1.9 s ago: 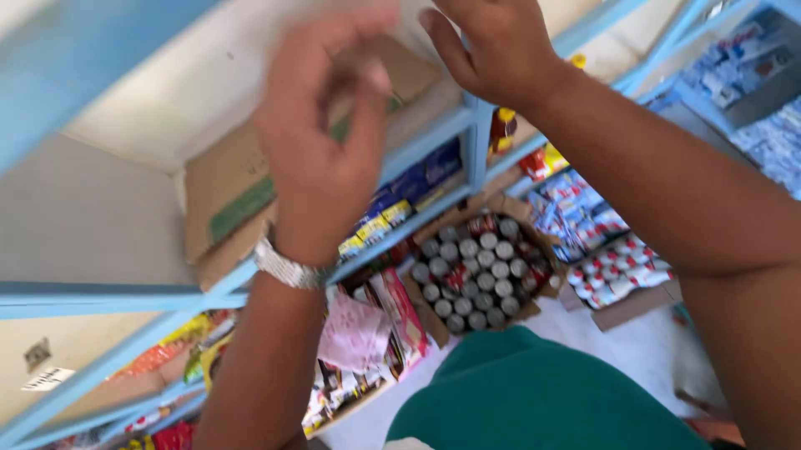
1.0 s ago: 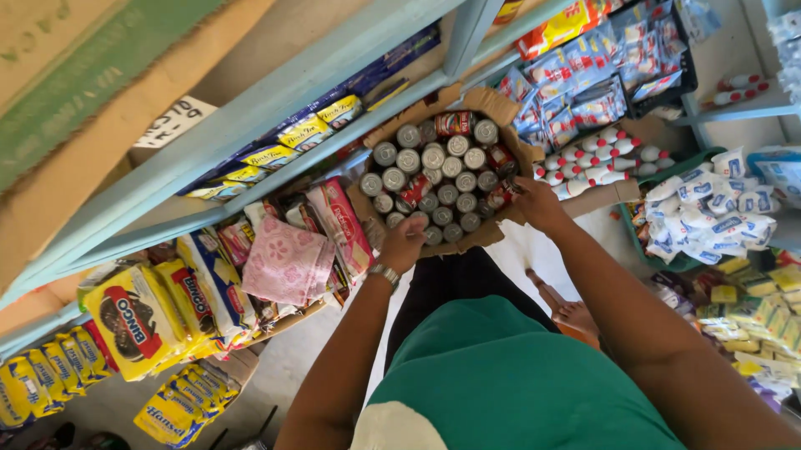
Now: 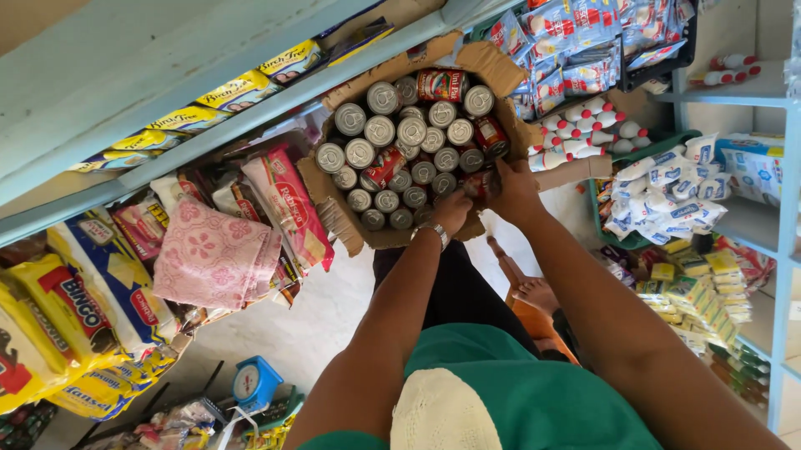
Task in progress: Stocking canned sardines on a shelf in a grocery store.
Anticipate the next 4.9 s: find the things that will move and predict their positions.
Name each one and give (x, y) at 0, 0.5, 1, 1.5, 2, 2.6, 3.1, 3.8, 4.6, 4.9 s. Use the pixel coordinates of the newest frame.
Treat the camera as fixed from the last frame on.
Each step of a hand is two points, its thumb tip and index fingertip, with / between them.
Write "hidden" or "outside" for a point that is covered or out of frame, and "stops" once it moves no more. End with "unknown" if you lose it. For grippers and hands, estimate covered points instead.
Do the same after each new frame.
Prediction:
red Uni-Pak sardine can: (476, 186) (441, 191) (423, 198) (412, 212) (403, 228) (390, 261) (379, 319) hidden hidden hidden
left hand: (471, 199)/(471, 192) (427, 177)/(426, 179) (406, 195)/(397, 194) (397, 209)/(391, 206) (391, 225)/(376, 213) (385, 278)/(369, 241) (360, 324)/(349, 271) unknown
right hand: (481, 198)/(497, 156) (457, 180)/(457, 187) (434, 200)/(438, 180) (438, 207)/(437, 206) (424, 247)/(421, 220) (415, 275)/(406, 238) (421, 319)/(409, 265) unknown

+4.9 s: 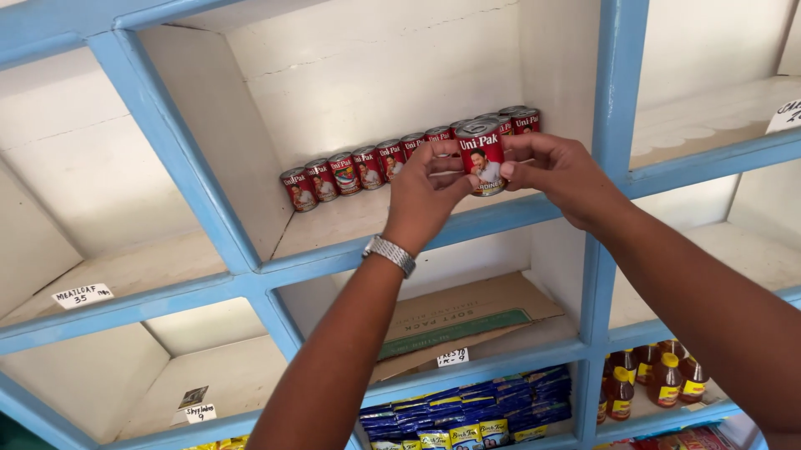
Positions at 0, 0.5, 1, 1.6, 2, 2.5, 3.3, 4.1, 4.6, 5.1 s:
red Uni-Pak sardine can: (482, 156) (450, 151) (440, 165) (447, 164) (448, 161) (443, 157) (438, 154) (435, 152) (438, 151) (439, 146)
left hand: (474, 179)/(458, 148) (447, 180)/(430, 153) (444, 180)/(425, 167) (427, 175)/(430, 172) (429, 185)/(437, 178) (427, 186)/(434, 178) (423, 196)/(434, 177) (429, 200)/(435, 173) (429, 197)/(431, 172) (429, 192)/(434, 168)
right hand: (505, 170)/(497, 145) (472, 169)/(465, 152) (461, 182)/(459, 168) (465, 179)/(471, 171) (468, 184)/(464, 178) (471, 185)/(459, 178) (477, 188)/(454, 178) (474, 186)/(450, 176) (473, 183)/(457, 179) (476, 177)/(458, 172)

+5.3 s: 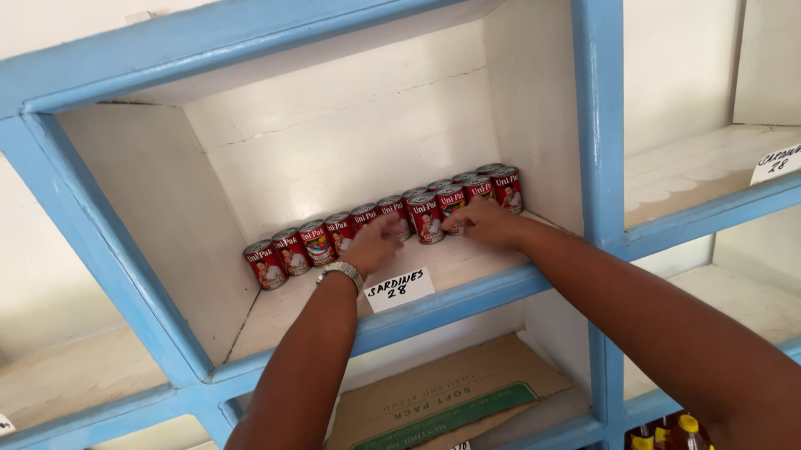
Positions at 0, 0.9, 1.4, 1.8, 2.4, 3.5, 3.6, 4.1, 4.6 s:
left hand: (402, 245)/(399, 217) (396, 364)/(385, 350) outside outside outside outside outside outside outside
right hand: (466, 231)/(443, 227) (568, 290)/(572, 264) outside outside outside outside outside outside outside

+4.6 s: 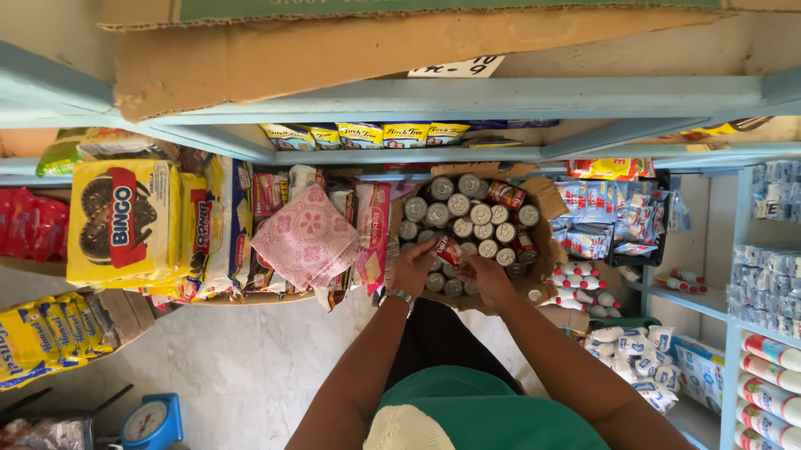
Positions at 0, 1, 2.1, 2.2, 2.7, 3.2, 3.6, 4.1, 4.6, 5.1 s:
red Uni-Pak sardine can: (448, 251) (462, 261) (547, 256) (563, 255) outside hidden hidden hidden hidden hidden
left hand: (435, 253)/(434, 241) (453, 267)/(444, 238) (523, 276)/(516, 225) (533, 278)/(527, 218) (668, 319)/(682, 163) unknown
right hand: (470, 252)/(462, 260) (479, 264)/(474, 252) (555, 257)/(548, 229) (567, 255)/(561, 223) (746, 246)/(739, 180) unknown

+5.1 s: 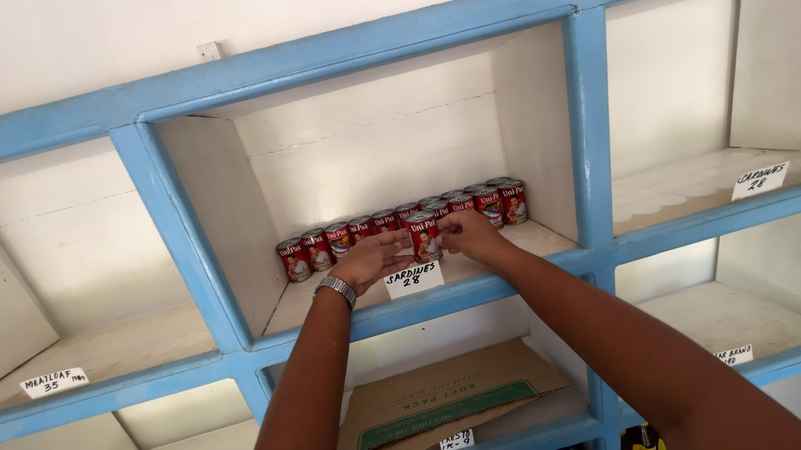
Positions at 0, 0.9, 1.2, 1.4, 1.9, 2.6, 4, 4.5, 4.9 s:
left hand: (400, 243)/(409, 234) (402, 253)/(407, 244) (409, 258)/(415, 250) (410, 260)/(414, 247) (410, 257)/(413, 248) (411, 258)/(415, 243) (416, 253)/(418, 238) (383, 214)/(392, 184) (374, 228)/(369, 200)
right hand: (437, 240)/(433, 232) (451, 247)/(439, 235) (453, 254)/(435, 244) (454, 258)/(434, 243) (454, 259)/(433, 243) (458, 256)/(432, 238) (459, 238)/(444, 239) (483, 210)/(472, 189) (549, 272)/(536, 253)

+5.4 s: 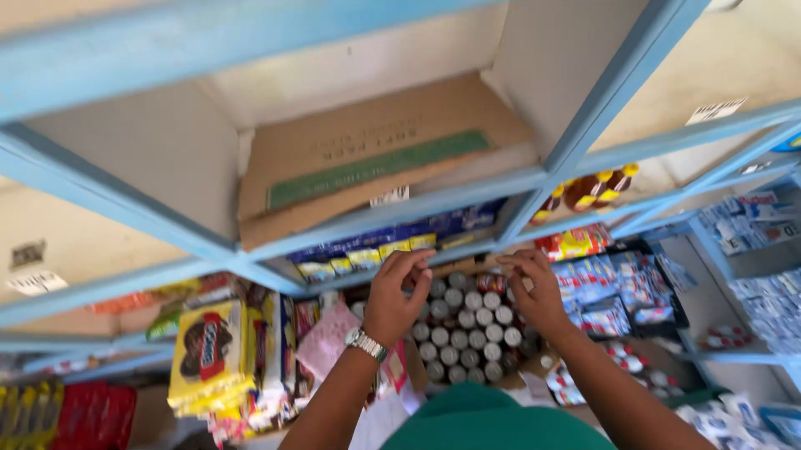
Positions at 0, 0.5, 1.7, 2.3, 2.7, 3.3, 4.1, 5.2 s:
red Uni-Pak sardine can: (438, 310) (438, 310) (424, 300) (429, 317) (428, 326) (434, 339) (439, 346) (443, 344)
left hand: (428, 274)/(432, 255) (414, 331)/(414, 317) (423, 331)/(429, 303) (425, 342)/(427, 312) (431, 338)/(423, 327) (433, 341)/(426, 331) (439, 360)/(430, 335) (439, 355)/(426, 318)
right hand: (511, 275)/(501, 260) (487, 337)/(481, 327) (439, 309)/(435, 303) (448, 328)/(445, 322) (452, 332)/(449, 334) (451, 350)/(450, 347) (453, 355)/(451, 345) (457, 342)/(451, 328)

